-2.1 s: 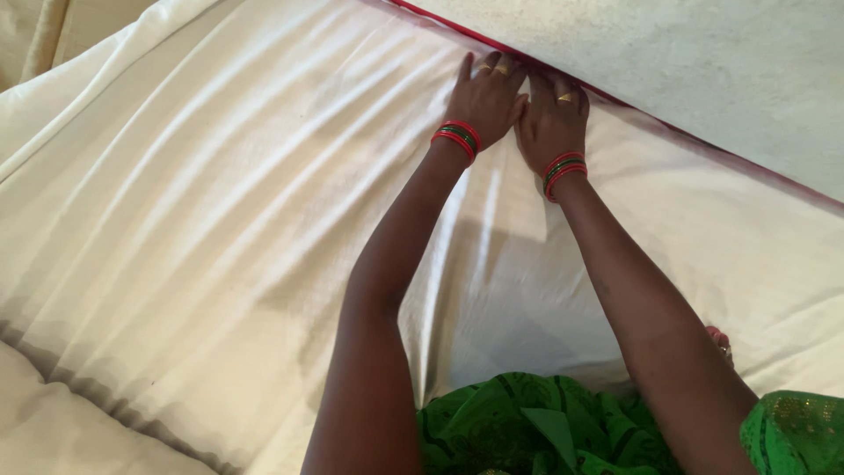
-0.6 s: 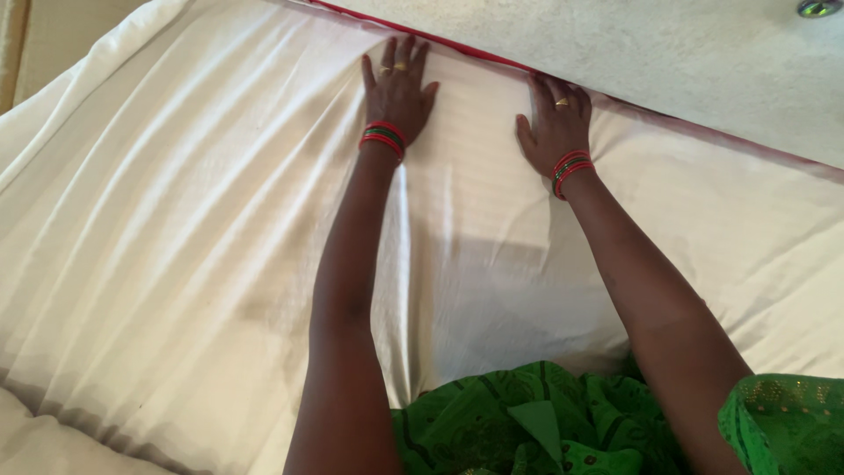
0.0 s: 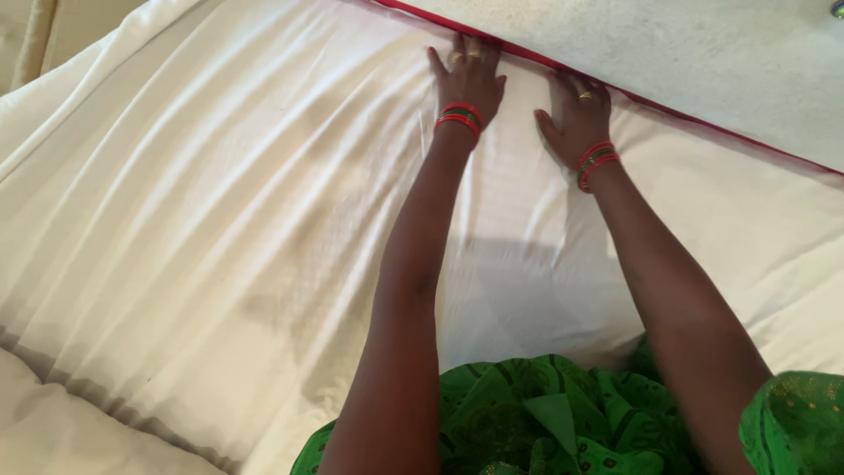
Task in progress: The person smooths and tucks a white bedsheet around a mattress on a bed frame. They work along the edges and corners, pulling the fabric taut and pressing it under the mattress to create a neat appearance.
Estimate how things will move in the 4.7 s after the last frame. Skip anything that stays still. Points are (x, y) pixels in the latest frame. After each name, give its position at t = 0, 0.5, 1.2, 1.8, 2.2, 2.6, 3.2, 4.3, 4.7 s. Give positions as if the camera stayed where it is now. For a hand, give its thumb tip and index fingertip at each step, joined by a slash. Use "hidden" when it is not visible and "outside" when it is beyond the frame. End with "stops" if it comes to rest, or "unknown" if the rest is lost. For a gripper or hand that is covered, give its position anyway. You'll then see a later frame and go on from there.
white bedsheet: (475, 248) (484, 244) (507, 248) (503, 238) (503, 243) (524, 270) (482, 255) (485, 261) (507, 263)
left hand: (506, 80)/(491, 41) (537, 97)/(522, 54) (583, 114)/(575, 72) (578, 103)/(576, 73) (581, 103)/(577, 71) (596, 125)/(598, 90) (653, 145)/(635, 97) (680, 157)/(681, 115) (713, 187)/(731, 141)
right hand: (542, 113)/(555, 74) (573, 124)/(604, 85) (581, 123)/(598, 83) (585, 121)/(593, 85) (585, 126)/(596, 87) (604, 137)/(616, 101) (643, 153)/(668, 117) (693, 169)/(731, 134) (709, 168)/(729, 140)

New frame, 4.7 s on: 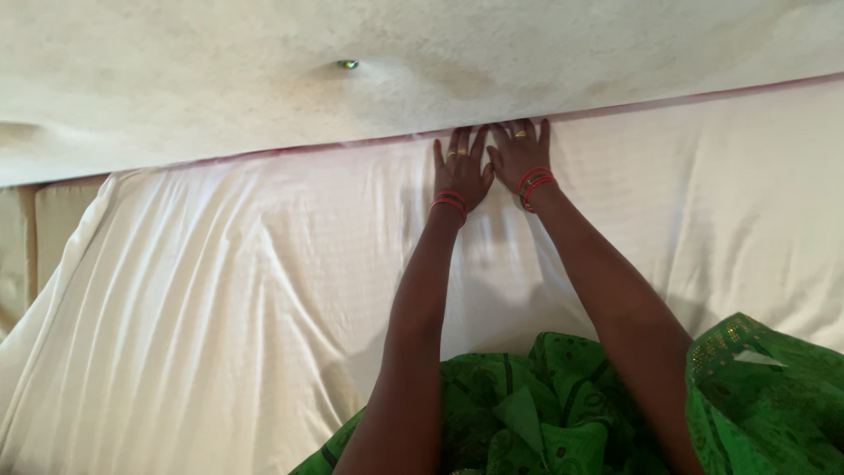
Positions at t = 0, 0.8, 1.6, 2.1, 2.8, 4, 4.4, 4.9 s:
white bedsheet: (356, 297) (353, 291) (365, 283) (366, 289) (376, 277) (371, 275) (404, 264) (642, 288)
left hand: (492, 165)/(482, 126) (495, 157)/(481, 123) (522, 159)/(512, 120) (525, 160)/(514, 119) (546, 153)/(542, 116) (544, 173)/(540, 125) (619, 236)/(641, 198) (665, 178)/(666, 139)
right hand: (490, 150)/(493, 122) (521, 144)/(549, 113) (569, 130)/(593, 106) (602, 129)/(616, 110) (597, 128)/(622, 100) (568, 167)/(581, 125) (684, 202)/(668, 160) (733, 169)/(722, 126)

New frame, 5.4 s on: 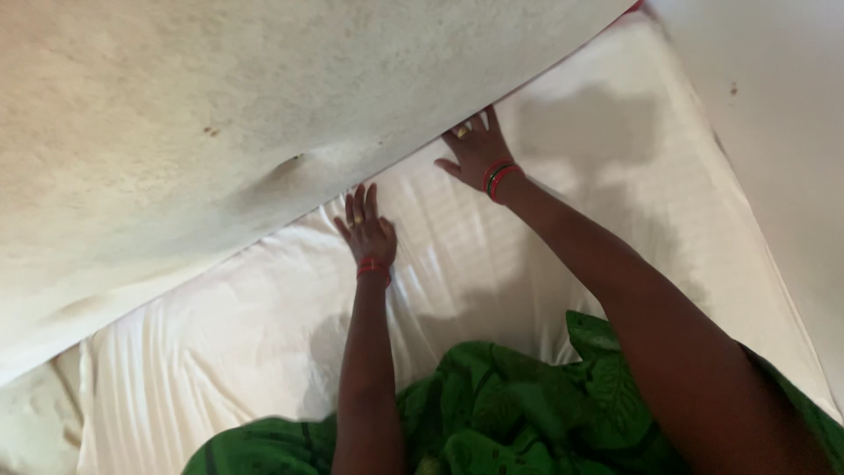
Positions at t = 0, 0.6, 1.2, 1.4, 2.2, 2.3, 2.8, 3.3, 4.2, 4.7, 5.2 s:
white bedsheet: (435, 303) (433, 292) (441, 285) (444, 285) (457, 282) (457, 282) (474, 283) (480, 287) (505, 290) (532, 294) (532, 306)
left hand: (385, 221)/(372, 187) (416, 172)/(400, 157) (449, 163)/(435, 137) (456, 165)/(441, 133) (514, 155)/(500, 107) (532, 153)/(523, 102) (566, 140)/(546, 76) (566, 139)/(550, 76) (566, 137)/(553, 74) stops
right hand: (438, 165)/(444, 127) (447, 169)/(440, 132) (481, 151)/(496, 98) (496, 148)/(502, 103) (559, 111)/(580, 56) (568, 103)/(589, 49) (557, 102)/(602, 41) (589, 102)/(639, 38) (618, 158)/(680, 96) (649, 216)/(719, 179) (657, 227)/(719, 186)

